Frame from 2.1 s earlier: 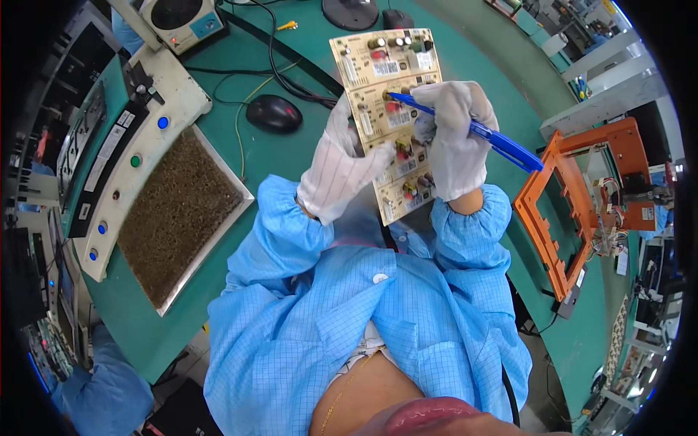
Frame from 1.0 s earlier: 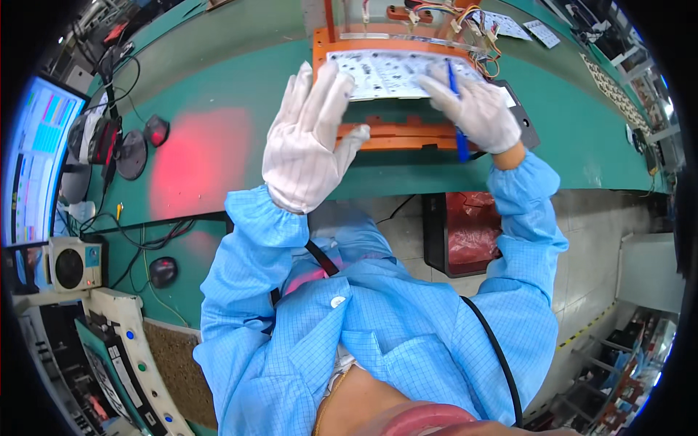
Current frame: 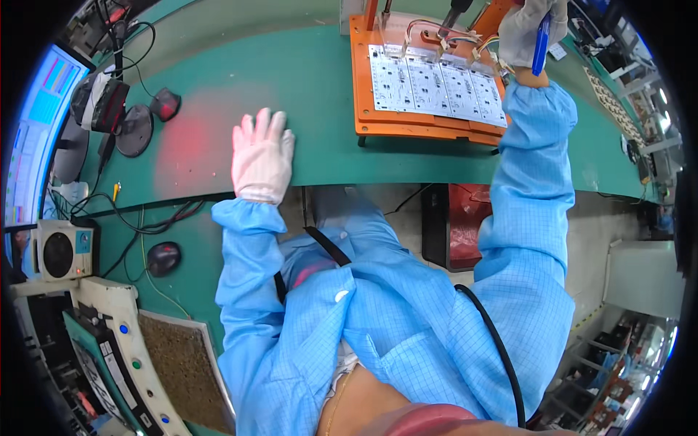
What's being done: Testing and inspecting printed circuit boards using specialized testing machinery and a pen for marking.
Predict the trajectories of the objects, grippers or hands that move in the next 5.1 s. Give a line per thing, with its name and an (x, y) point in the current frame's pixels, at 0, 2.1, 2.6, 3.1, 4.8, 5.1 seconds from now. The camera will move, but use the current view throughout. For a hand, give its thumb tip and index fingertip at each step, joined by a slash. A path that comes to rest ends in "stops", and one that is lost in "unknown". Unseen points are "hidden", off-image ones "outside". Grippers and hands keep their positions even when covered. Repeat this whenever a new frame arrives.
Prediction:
blue pen: (541, 44) hidden hidden (516, 54) (487, 84) (485, 109)
four-section circuit board panel: (436, 87) (436, 87) (436, 87) (436, 87) (436, 87) (429, 75)
red-handled toggle clamp lever: (459, 7) hidden hidden hidden outside outside
left hand: (286, 138)/(271, 116) (351, 148)/(351, 126) (345, 152)/(347, 129) (359, 151)/(361, 126) (279, 194)/(282, 178) (257, 236)/(258, 221)

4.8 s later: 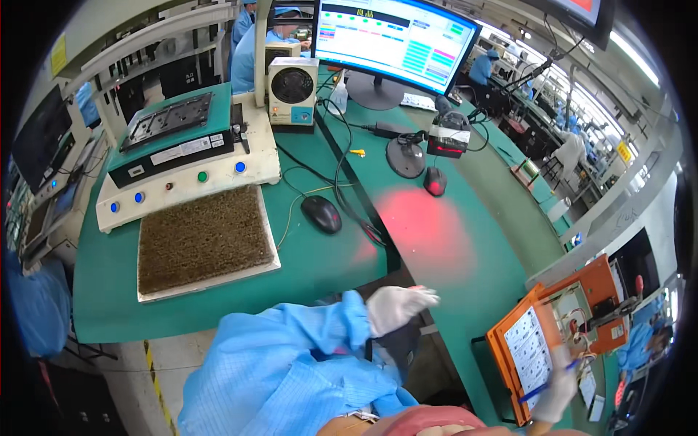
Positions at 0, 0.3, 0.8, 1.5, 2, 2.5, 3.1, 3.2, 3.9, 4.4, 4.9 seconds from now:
blue pen: (551, 381) (534, 394) (554, 369) (548, 340) (494, 335) (529, 247) (467, 230) (463, 222) (478, 198) (476, 211) (473, 223)
four-section circuit board panel: (529, 351) (535, 350) (543, 333) (532, 331) (515, 295) (531, 215) (552, 245) stops
left hand: (428, 305)/(435, 302) (384, 298)/(391, 295) (363, 281)/(373, 276) (502, 307)/(500, 283) (470, 279)/(471, 272) (326, 281)/(329, 274) (351, 262)/(352, 256) (348, 257)/(350, 251) (343, 253)/(339, 246) (343, 260)/(344, 252) (357, 275)/(357, 268)
right hand: (562, 371)/(566, 353) (533, 382)/(538, 371) (565, 354)/(569, 335) (554, 329)/(557, 308) (495, 327)/(501, 301) (541, 235)/(543, 227) (472, 214)/(468, 206) (463, 210)/(461, 200) (470, 207)/(478, 195) (455, 198)/(472, 191) (448, 214)/(471, 204)

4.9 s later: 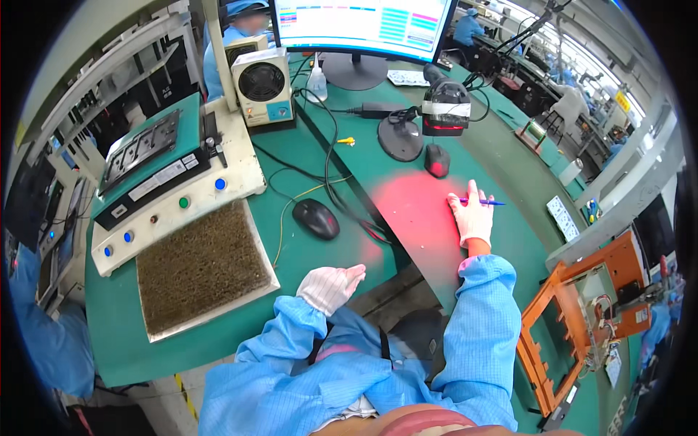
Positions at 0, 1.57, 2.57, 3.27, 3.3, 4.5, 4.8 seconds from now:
blue pen: (480, 202) (618, 351) (654, 244) hidden hidden (541, 362) (584, 358)
left hand: (361, 278)/(360, 270) (362, 271)/(367, 262) (361, 276)/(364, 269) (466, 323)/(493, 299) (465, 326)/(495, 302) (393, 291)/(403, 271) (388, 274)/(389, 239)
right hand: (451, 195)/(475, 180) (578, 329)/(608, 308) (582, 229)/(674, 170) unknown

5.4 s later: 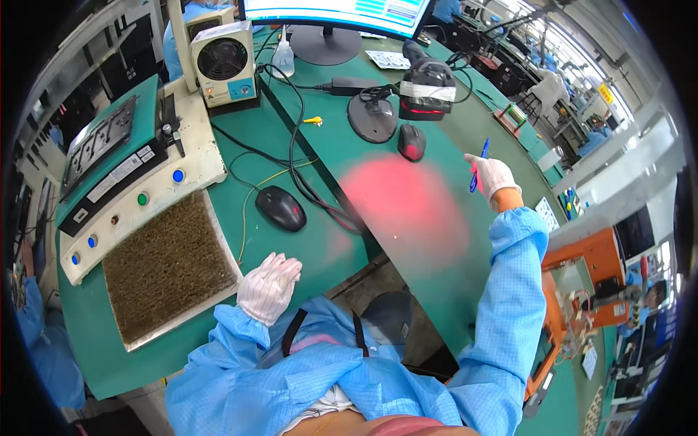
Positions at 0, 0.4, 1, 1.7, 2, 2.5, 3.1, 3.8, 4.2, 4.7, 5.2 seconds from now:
blue pen: (480, 166) (451, 122) (407, 70) (563, 164) (547, 220) (250, 235) (292, 175) (250, 166) (201, 218) (230, 215) (235, 220)
four-section circuit board panel: (388, 60) (388, 60) (408, 65) (559, 135) (547, 96) (164, 205) (110, 127) (104, 136) (98, 140) (99, 140) (110, 132)
left hand: (293, 278)/(297, 266) (296, 285)/(300, 268) (303, 308)/(308, 296) (289, 286)/(304, 263) (266, 247)/(254, 204) (103, 219)/(102, 192) (67, 171)/(67, 164) (69, 163)/(61, 158) (109, 115)/(105, 111) (105, 114)/(99, 107) (84, 147)/(83, 139)
right hand: (472, 170)/(472, 171) (442, 107)/(442, 101) (398, 80)/(402, 73) (539, 140)/(541, 145) (509, 164)/(539, 162) (226, 233)/(222, 214) (276, 178)/(272, 162) (240, 176)/(225, 153) (208, 231)/(172, 219) (239, 228)/(200, 215) (239, 235)/(201, 219)

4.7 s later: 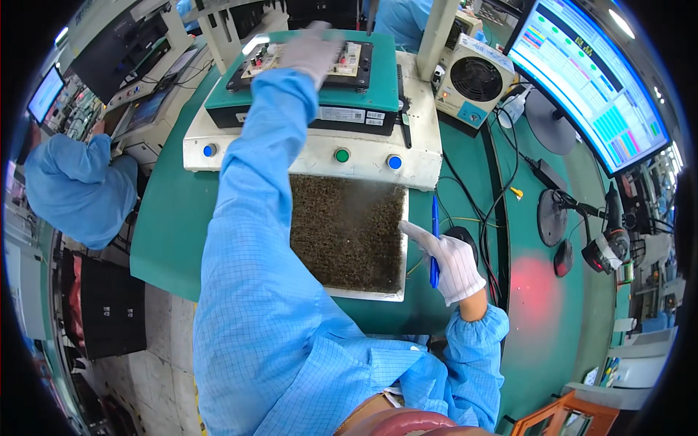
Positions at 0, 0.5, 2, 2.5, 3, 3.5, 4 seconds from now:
blue pen: (434, 240) (437, 248) (381, 183) (378, 185) (378, 183) (383, 180) (388, 175)
four-section circuit board panel: (303, 59) (318, 59) (295, 66) stops
left hand: (332, 42)/(323, 30) (284, 55)/(285, 46) (236, 171)/(245, 149) (234, 172)/(240, 147) (232, 172)/(238, 148) (221, 174)/(239, 150) (227, 163)/(247, 140)
right hand: (430, 252)/(409, 222) (428, 258)/(410, 228) (379, 190)/(379, 172) (368, 194)/(369, 171) (373, 188)/(374, 172) (380, 185)/(379, 177) (388, 183)/(383, 170)

